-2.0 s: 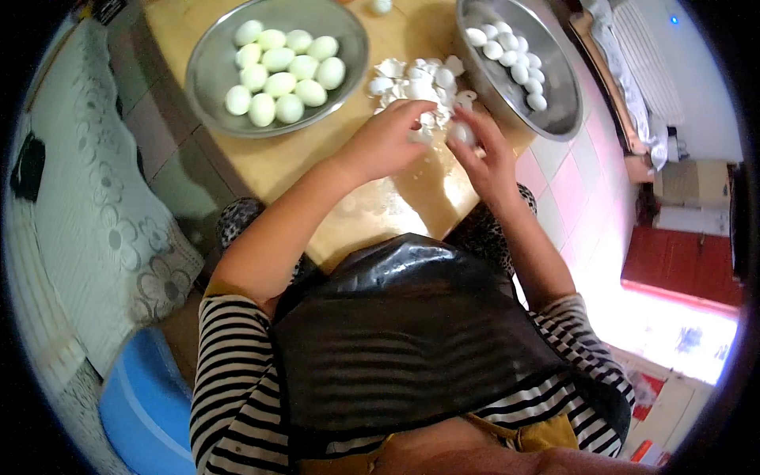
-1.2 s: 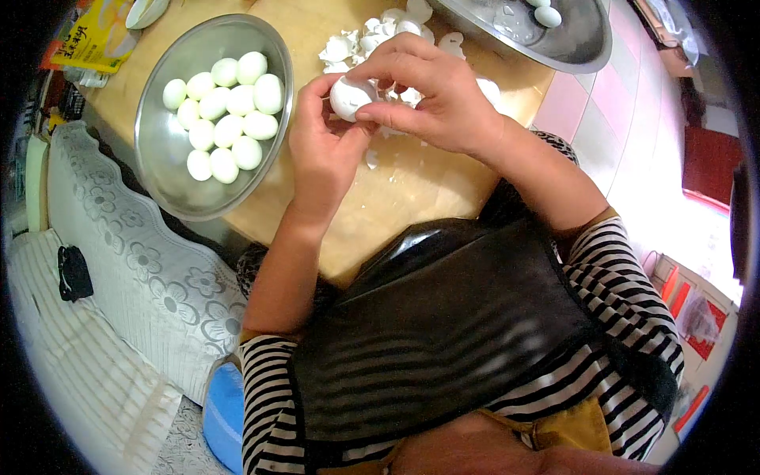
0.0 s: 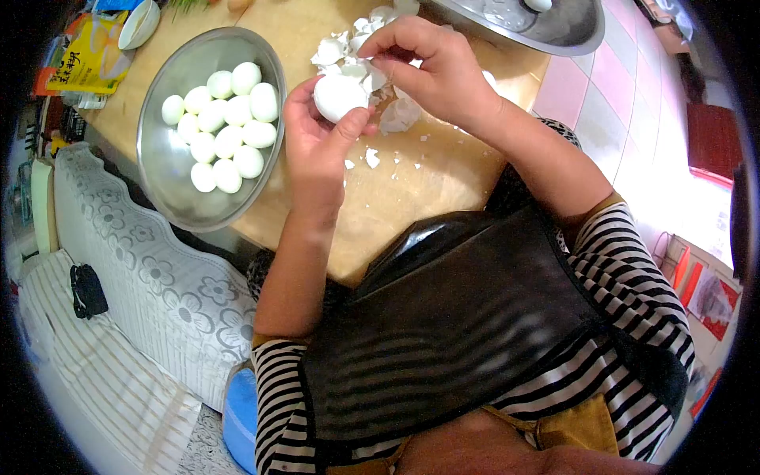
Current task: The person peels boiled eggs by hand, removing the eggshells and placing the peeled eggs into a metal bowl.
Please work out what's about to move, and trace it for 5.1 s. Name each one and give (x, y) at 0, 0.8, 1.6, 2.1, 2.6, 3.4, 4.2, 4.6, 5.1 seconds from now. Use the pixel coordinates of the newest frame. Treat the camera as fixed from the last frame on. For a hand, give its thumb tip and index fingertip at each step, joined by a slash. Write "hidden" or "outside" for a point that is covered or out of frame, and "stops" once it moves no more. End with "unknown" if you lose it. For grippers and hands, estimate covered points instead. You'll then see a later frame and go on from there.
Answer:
white boiled egg: (340, 97) (350, 89) (347, 99) (341, 95) (346, 87) (366, 51) (349, 103) (348, 96) (355, 97)
left hand: (363, 108)/(328, 78) (326, 102)/(338, 72) (367, 113)/(340, 83) (344, 107)/(334, 75) (329, 103)/(338, 73) (357, 116)/(355, 109) (379, 117)/(344, 79) (364, 106)/(346, 71) (353, 111)/(350, 76)
right hand: (378, 61)/(368, 51) (373, 62)/(360, 41) (375, 88)/(349, 62) (400, 41)/(378, 30) (368, 83)/(350, 63) (380, 41)/(365, 38) (366, 107)/(345, 83) (370, 85)/(360, 66) (372, 72)/(372, 58)

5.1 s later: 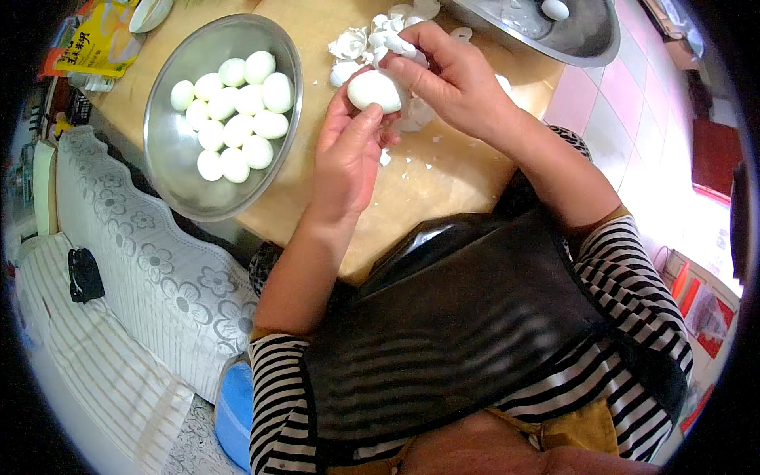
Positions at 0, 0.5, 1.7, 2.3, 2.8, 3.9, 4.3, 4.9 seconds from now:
white boiled egg: (374, 93) (371, 89) (345, 101) (356, 105) (331, 92) (210, 79) stops
white boiled egg: hidden hidden hidden hidden hidden outside outside (478, 146)
left hand: (371, 107)/(368, 71) (348, 102)/(360, 66) (255, 104)/(321, 61) (286, 99)/(349, 65) (241, 114)/(297, 67) (351, 145)/(358, 114) (282, 286)/(276, 272) (274, 281)/(271, 272)
right hand: (392, 69)/(393, 55) (401, 76)/(393, 58) (393, 63)/(390, 22) (379, 118)/(368, 104) (393, 78)/(403, 63) outside (564, 10)/outside (477, 170)/(467, 141)

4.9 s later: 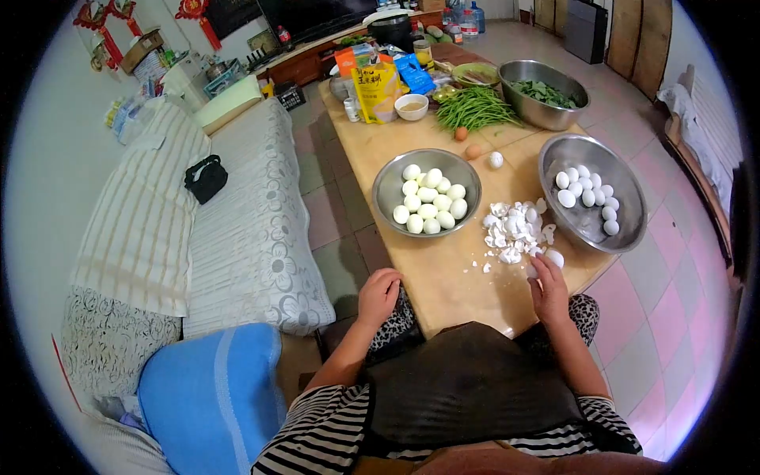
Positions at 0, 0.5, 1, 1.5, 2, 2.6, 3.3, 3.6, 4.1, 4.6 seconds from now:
white boiled egg: (533, 270) (522, 282) (519, 287) (515, 291) (517, 256) (505, 213) (498, 222) stops
left hand: (397, 281)/(399, 276) (397, 280)/(399, 277) (397, 281)/(400, 277) (399, 282)/(401, 278) (475, 278)/(476, 255) (510, 222)/(506, 205) (508, 234)/(501, 212) stops
right hand: (528, 285)/(529, 263) (522, 290)/(529, 267) (515, 298)/(511, 277) (514, 301)/(514, 281) (513, 270)/(516, 246) (507, 218)/(510, 203) (505, 225)/(509, 219) (510, 220)/(511, 216) (514, 215)/(510, 206) (510, 219)/(506, 210)

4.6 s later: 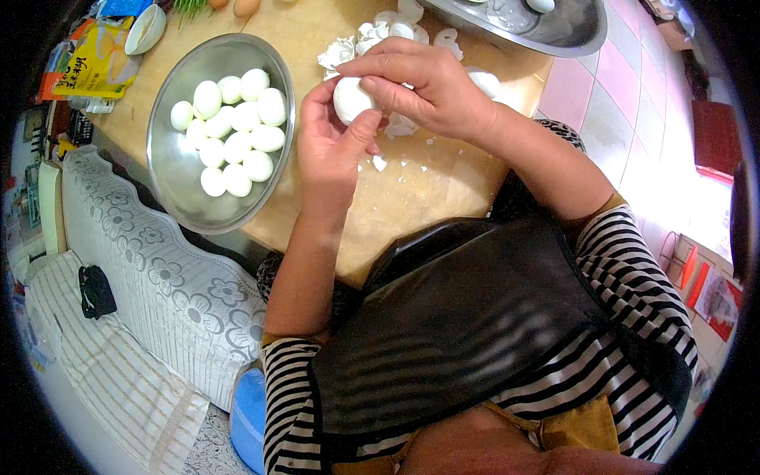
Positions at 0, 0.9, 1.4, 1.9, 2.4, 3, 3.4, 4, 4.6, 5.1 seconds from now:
white boiled egg: (354, 101) (347, 102) (351, 100) (358, 92) (347, 91) (355, 89) (368, 62) (355, 97) (350, 107) (347, 107)
left hand: (375, 110)/(347, 79) (372, 109)/(340, 81) (362, 107)/(345, 81) (360, 107)/(349, 79) (353, 109)/(341, 77) (335, 102)/(347, 79) (359, 112)/(365, 113) (351, 100)/(351, 79) (359, 105)/(341, 87) (359, 105)/(342, 86)
right hand: (368, 86)/(348, 71) (362, 101)/(340, 72) (369, 77)/(346, 64) (384, 51)/(366, 46) (398, 31)/(383, 21) (373, 122)/(346, 66) (376, 95)/(363, 49) (376, 106)/(348, 68) (373, 114)/(349, 76) (378, 105)/(353, 80)

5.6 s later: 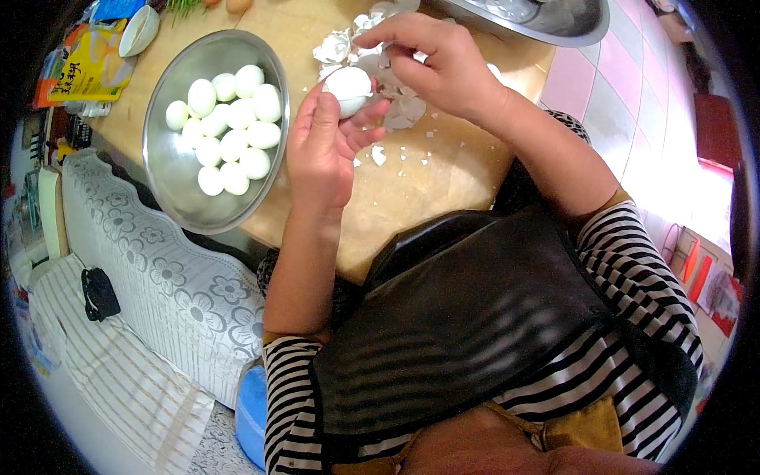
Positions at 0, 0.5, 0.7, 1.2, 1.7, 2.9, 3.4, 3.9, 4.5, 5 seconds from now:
white boiled egg: (347, 91) (345, 105) (346, 106) (350, 101) (347, 96) (350, 98) (302, 100) (283, 122) (262, 150) (262, 150)
left hand: (323, 92)/(345, 76) (339, 97)/(341, 86) (342, 98)/(342, 87) (349, 96)/(350, 84) (359, 106)/(330, 63) (356, 102)/(338, 70) (271, 102)/(317, 75) (185, 173)/(271, 62) (253, 285)/(263, 266) (273, 269)/(281, 258)
right hand: (389, 61)/(366, 45) (371, 105)/(352, 76) (371, 104)/(353, 82) (374, 93)/(358, 74) (382, 66)/(367, 40) (382, 89)/(380, 73) (387, 40)/(374, 19) (377, 42)/(361, 24) (410, 56)/(398, 41) outside

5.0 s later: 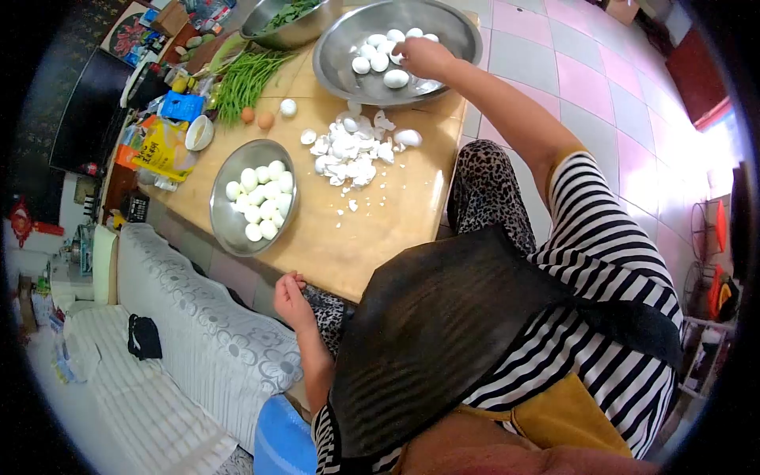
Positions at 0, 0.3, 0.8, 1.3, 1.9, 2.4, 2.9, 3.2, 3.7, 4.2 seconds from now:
white boiled egg: (395, 78) (391, 81) (379, 84) (382, 172) (390, 192) (391, 197) (392, 203) (387, 199) (380, 191) (313, 148)
left hand: (288, 278)/(295, 274) (294, 275)/(298, 274) (295, 276)/(297, 274) (302, 278)/(303, 278) (303, 275)/(302, 275) (304, 274)/(303, 275) (304, 275)/(304, 276) (304, 275)/(304, 276) (308, 260)/(311, 257) (316, 153)/(312, 140)
right hand: (406, 66)/(396, 59) (401, 91)/(392, 80) (378, 94)/(372, 69) (390, 187)/(372, 167) (398, 195)/(383, 171) (393, 211)/(372, 196) (395, 214)/(376, 195) (393, 207)/(371, 191) (391, 206)/(369, 188) (320, 155)/(298, 134)

